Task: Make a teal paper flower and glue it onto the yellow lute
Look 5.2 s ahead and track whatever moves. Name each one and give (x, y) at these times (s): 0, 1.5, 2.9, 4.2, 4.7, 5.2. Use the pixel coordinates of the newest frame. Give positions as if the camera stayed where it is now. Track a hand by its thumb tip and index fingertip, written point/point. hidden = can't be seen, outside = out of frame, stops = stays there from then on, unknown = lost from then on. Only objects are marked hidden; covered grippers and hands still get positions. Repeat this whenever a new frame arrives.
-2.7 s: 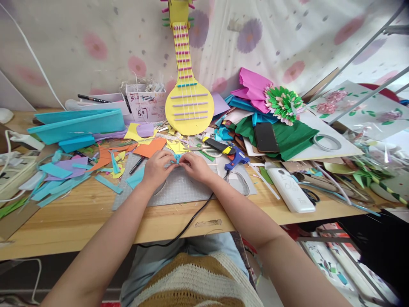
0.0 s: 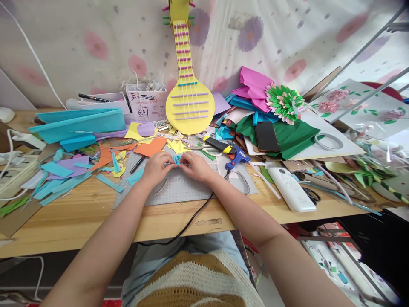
teal paper flower: (177, 159) (177, 160) (178, 159) (176, 150) (177, 150) (174, 153)
left hand: (177, 164)/(174, 166) (177, 165)/(174, 164) (178, 164)/(177, 165) (175, 156)/(176, 156) (174, 151)/(177, 154) (171, 150)/(173, 152)
right hand: (180, 165)/(182, 165) (182, 165)/(181, 167) (183, 164)/(181, 165) (179, 158)/(179, 162) (181, 157)/(180, 158) (182, 159)/(178, 157)

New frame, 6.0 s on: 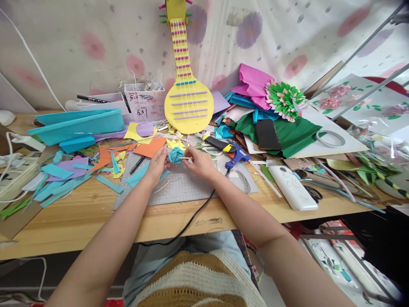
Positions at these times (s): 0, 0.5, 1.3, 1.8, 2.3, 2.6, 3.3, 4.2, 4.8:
thin white stick: (185, 159) (195, 143) (194, 147) (196, 147) (193, 147) (188, 156) (178, 163) stops
left hand: (169, 147)/(171, 146) (171, 163)/(172, 149) (172, 162)/(171, 148) (183, 163)/(181, 144) (164, 162)/(167, 143) (178, 165)/(180, 154) (172, 166)/(171, 155) (176, 167)/(179, 160) (176, 163)/(180, 160)
right hand: (184, 160)/(185, 156) (193, 144)/(195, 148) (194, 150)/(198, 149) (200, 149)/(201, 148) (195, 153)/(193, 153) (189, 155)/(187, 157) (181, 167)/(184, 166) (180, 169)/(181, 164) (183, 165)/(181, 163)

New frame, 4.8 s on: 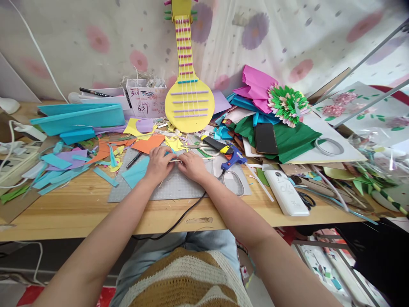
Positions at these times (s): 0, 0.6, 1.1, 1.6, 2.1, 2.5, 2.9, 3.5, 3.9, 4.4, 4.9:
left hand: (172, 161)/(176, 158) (173, 160)/(175, 156) (172, 160)/(175, 149) (171, 159)/(174, 151) (170, 157)/(171, 158) (173, 159)/(174, 160) (172, 158)/(173, 155) (174, 159)/(174, 156) stops

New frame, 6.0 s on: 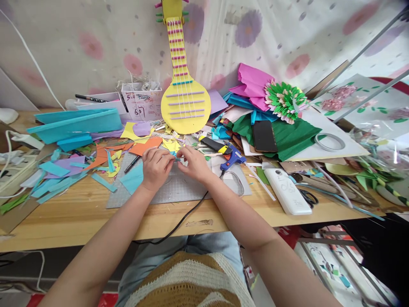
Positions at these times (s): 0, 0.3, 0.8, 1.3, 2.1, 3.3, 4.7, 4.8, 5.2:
teal paper flower: (175, 156) (176, 157) (176, 157) (175, 157) (174, 157) (174, 155) (170, 150) (169, 150) (166, 150)
left hand: (173, 159)/(174, 159) (174, 159)/(174, 160) (174, 159)/(175, 160) (175, 159)/(174, 160) (176, 160)/(175, 157) (175, 161)/(174, 162) (170, 158)/(172, 153) stops

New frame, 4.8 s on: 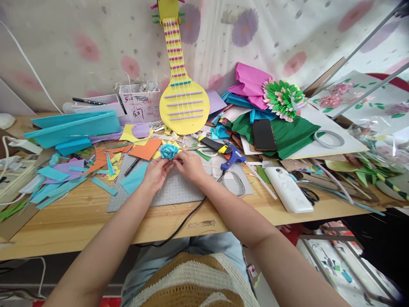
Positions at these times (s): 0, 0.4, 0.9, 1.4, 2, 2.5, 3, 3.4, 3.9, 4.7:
teal paper flower: (169, 152) (166, 152) (169, 153) (170, 155) (168, 154) (168, 156) (167, 155) (171, 153) (170, 154) (160, 154)
left hand: (170, 158)/(171, 155) (168, 157)/(169, 154) (170, 159)/(171, 157) (170, 161)/(172, 158) (170, 159)/(170, 157) (172, 159)/(170, 158) (170, 158)/(169, 157) (167, 159)/(169, 155) (165, 154)/(170, 152) (158, 155)/(161, 153)
right hand: (175, 161)/(174, 161) (175, 162)/(176, 159) (174, 162)/(178, 162) (175, 163)/(180, 165) (173, 162)/(177, 163) (173, 163)/(177, 165) (172, 162)/(176, 163) (176, 159)/(181, 163) (176, 163)/(179, 163) (184, 161)/(184, 161)

